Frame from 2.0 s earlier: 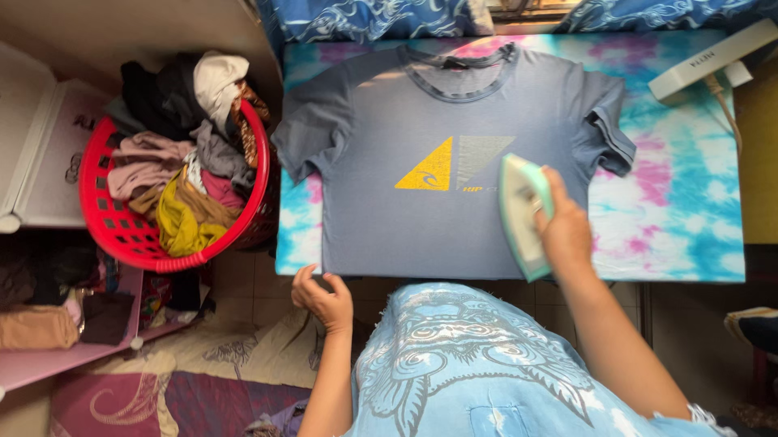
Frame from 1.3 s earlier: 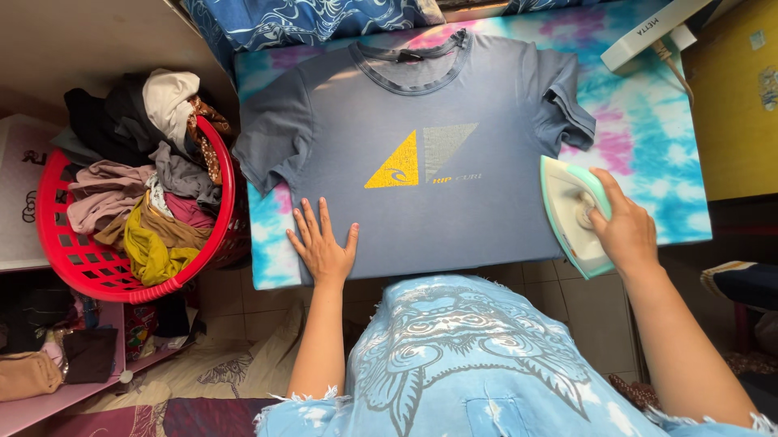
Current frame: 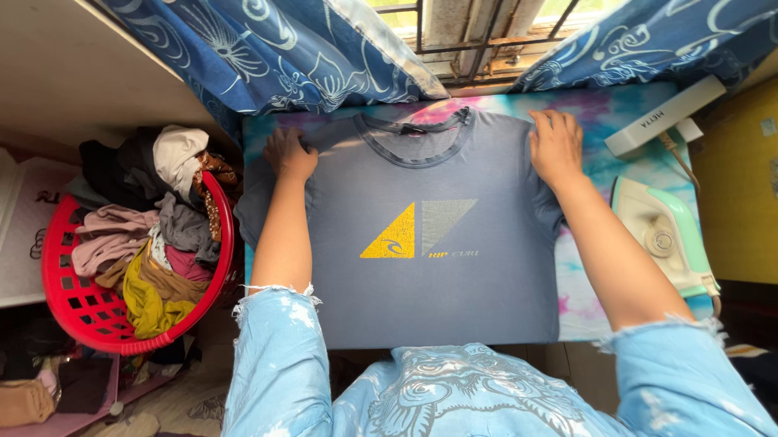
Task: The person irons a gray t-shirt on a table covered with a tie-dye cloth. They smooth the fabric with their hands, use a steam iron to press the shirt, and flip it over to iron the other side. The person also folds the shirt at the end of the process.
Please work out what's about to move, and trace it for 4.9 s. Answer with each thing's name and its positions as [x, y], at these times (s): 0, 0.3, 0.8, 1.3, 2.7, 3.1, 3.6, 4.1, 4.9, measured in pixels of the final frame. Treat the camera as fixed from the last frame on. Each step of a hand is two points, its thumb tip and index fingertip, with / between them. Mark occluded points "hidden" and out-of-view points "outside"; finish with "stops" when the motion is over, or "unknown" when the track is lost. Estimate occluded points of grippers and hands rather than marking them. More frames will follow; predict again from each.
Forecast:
gray t-shirt: [423, 228] [419, 232] [422, 278] [419, 281] [442, 204] [436, 214] [433, 208] [430, 220] [427, 228]
left hand: [309, 149]/[300, 135] [294, 153]/[287, 144] [297, 307]/[293, 299] [318, 244]/[302, 228] [276, 90]/[250, 73] [303, 103]/[294, 98] [330, 172]/[327, 151] [314, 137]/[303, 128] [317, 327]/[307, 335]
right hand: [533, 136]/[534, 114] [538, 144]/[537, 135] [545, 312]/[538, 299] [534, 245]/[536, 219] [620, 70]/[636, 61] [553, 93]/[564, 89] [517, 180]/[508, 164] [530, 106]/[535, 100] [550, 322]/[565, 326]

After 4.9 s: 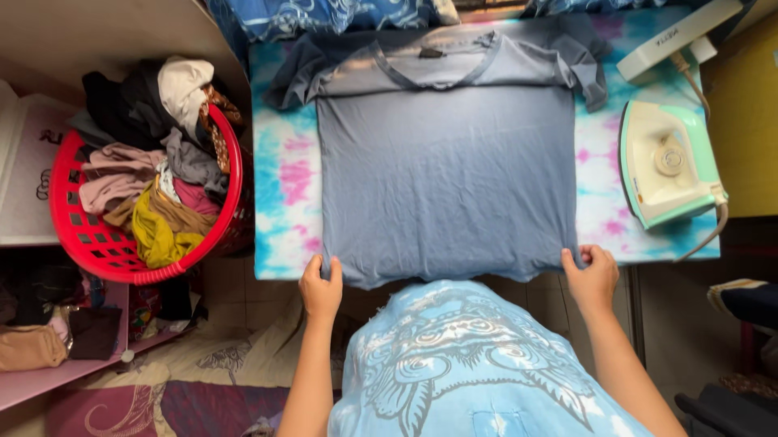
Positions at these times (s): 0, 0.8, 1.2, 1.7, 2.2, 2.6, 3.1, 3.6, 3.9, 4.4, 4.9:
mint green and white steam iron: [669, 160] [669, 160] [664, 151] [485, 143] [390, 136] [372, 142] [355, 136] [346, 138] [381, 177] [376, 186] [374, 199]
left hand: [335, 258]/[324, 267] [334, 293]/[326, 304] [326, 206]/[313, 207] [321, 197]/[317, 209] [320, 201]/[318, 212] [304, 155]/[303, 155] [343, 176]/[356, 169] [355, 171]/[361, 165] [316, 205]/[308, 209] [317, 216]/[315, 227] [318, 220]/[315, 231]
right hand: [566, 251]/[580, 255] [588, 292]/[601, 293] [669, 135]/[698, 96] [491, 141]/[488, 89] [371, 114]/[356, 82] [353, 128]/[339, 96] [327, 112]/[312, 78] [321, 118]/[303, 85] [352, 160]/[338, 127] [346, 177]/[331, 146] [342, 192]/[324, 161]

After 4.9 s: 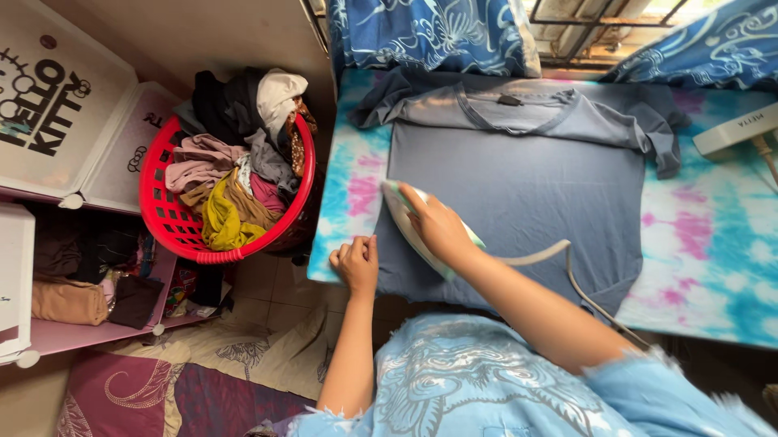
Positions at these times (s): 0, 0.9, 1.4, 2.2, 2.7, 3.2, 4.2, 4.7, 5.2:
mint green and white steam iron: [428, 228] [446, 250] [469, 245] [501, 208] [532, 260] [586, 252] [610, 227] [605, 214] [580, 229]
left hand: [375, 237]/[370, 246] [369, 238]/[367, 246] [369, 239]/[365, 249] [369, 234]/[367, 246] [375, 235]/[372, 233] [419, 236]/[408, 206] [415, 237]/[406, 206] [399, 244]/[387, 225] [379, 240]/[370, 247]
right hand: [409, 217]/[401, 186] [430, 244]/[421, 212] [456, 233]/[457, 197] [503, 191]/[512, 158] [535, 249]/[552, 216] [597, 238]/[624, 208] [627, 207]/[651, 179] [619, 196]/[640, 169] [591, 207]/[607, 179]

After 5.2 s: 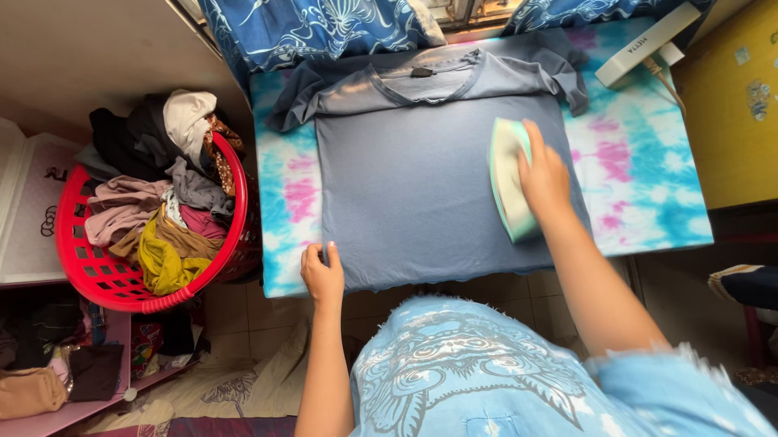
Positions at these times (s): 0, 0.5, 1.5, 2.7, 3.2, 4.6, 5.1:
gray t-shirt: [440, 164] [440, 164] [440, 164] [440, 164] [440, 164] [440, 164] [460, 165]
mint green and white steam iron: [517, 178] [497, 230] [419, 201] [421, 245] [540, 192] [645, 161] [669, 151]
left hand: [333, 241]/[326, 251] [329, 245]/[324, 254] [327, 246]/[322, 255] [335, 287]/[323, 290] [331, 291]/[314, 297] [345, 204]/[339, 194] [327, 131]/[312, 104]
right hand: [521, 155]/[527, 125] [498, 217]/[499, 183] [419, 189]/[397, 164] [416, 248]/[389, 220] [550, 175]/[562, 139] [650, 141]/[668, 108] [549, 96]/[551, 76]

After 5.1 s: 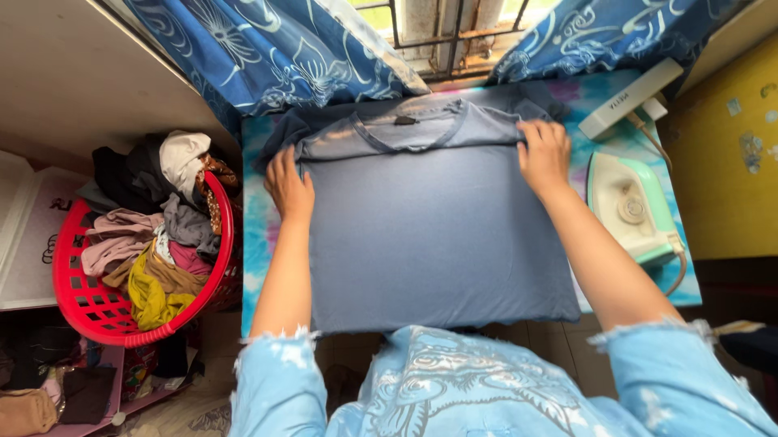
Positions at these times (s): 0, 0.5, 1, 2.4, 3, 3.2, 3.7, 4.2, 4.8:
gray t-shirt: [428, 212] [436, 202] [437, 219] [435, 191] [435, 192] [426, 192] stops
mint green and white steam iron: [632, 209] [632, 209] [632, 209] [632, 209] [632, 209] [632, 209] [657, 230] [471, 262] [419, 263]
left hand: [308, 173]/[293, 148] [276, 160]/[275, 153] [308, 174]/[297, 165] [258, 104]/[255, 105] [306, 98]/[294, 86] [380, 178]/[383, 166] [412, 308]/[423, 293] [331, 274]/[312, 276] [310, 283]/[304, 294]
right hand: [522, 145]/[522, 127] [565, 150]/[560, 148] [533, 153]/[535, 148] [612, 71]/[606, 65] [535, 84]/[541, 63] [600, 140]/[618, 121] [667, 205]/[685, 208] [448, 261]/[468, 248] [395, 266]/[413, 247]

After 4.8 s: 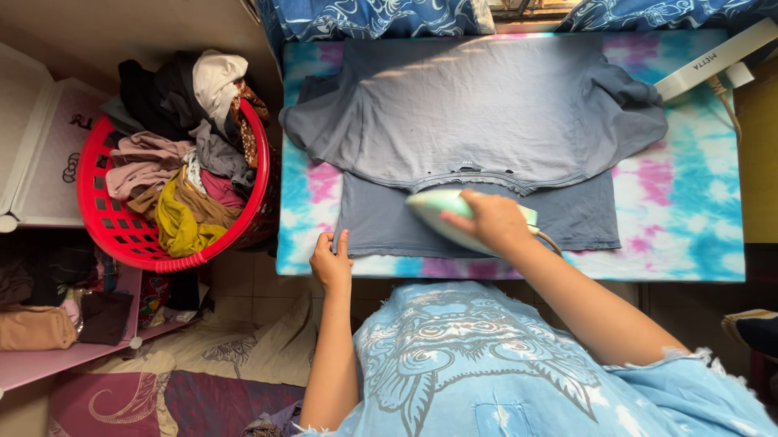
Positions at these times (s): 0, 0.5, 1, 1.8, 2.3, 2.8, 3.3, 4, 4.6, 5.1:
mint green and white steam iron: [468, 220] [430, 224] [405, 219] [413, 239] [419, 248] [483, 225] [526, 230] [615, 232] [544, 207] [550, 182]
left hand: [347, 231]/[338, 242] [338, 237]/[335, 245] [337, 240]/[334, 251] [302, 247]/[297, 254] [297, 246]/[292, 254] [349, 251]/[332, 257] [343, 252]/[328, 260] [508, 210]/[508, 185] [517, 83]/[513, 79] [563, 185]/[550, 158]
right hand: [444, 220]/[463, 204] [400, 219]/[426, 209] [365, 209]/[388, 197] [377, 252]/[403, 237] [384, 264]/[406, 246] [458, 239]/[475, 220] [503, 233]/[519, 207] [647, 222]/[633, 226] [563, 199]/[557, 196] [620, 180]/[623, 185]

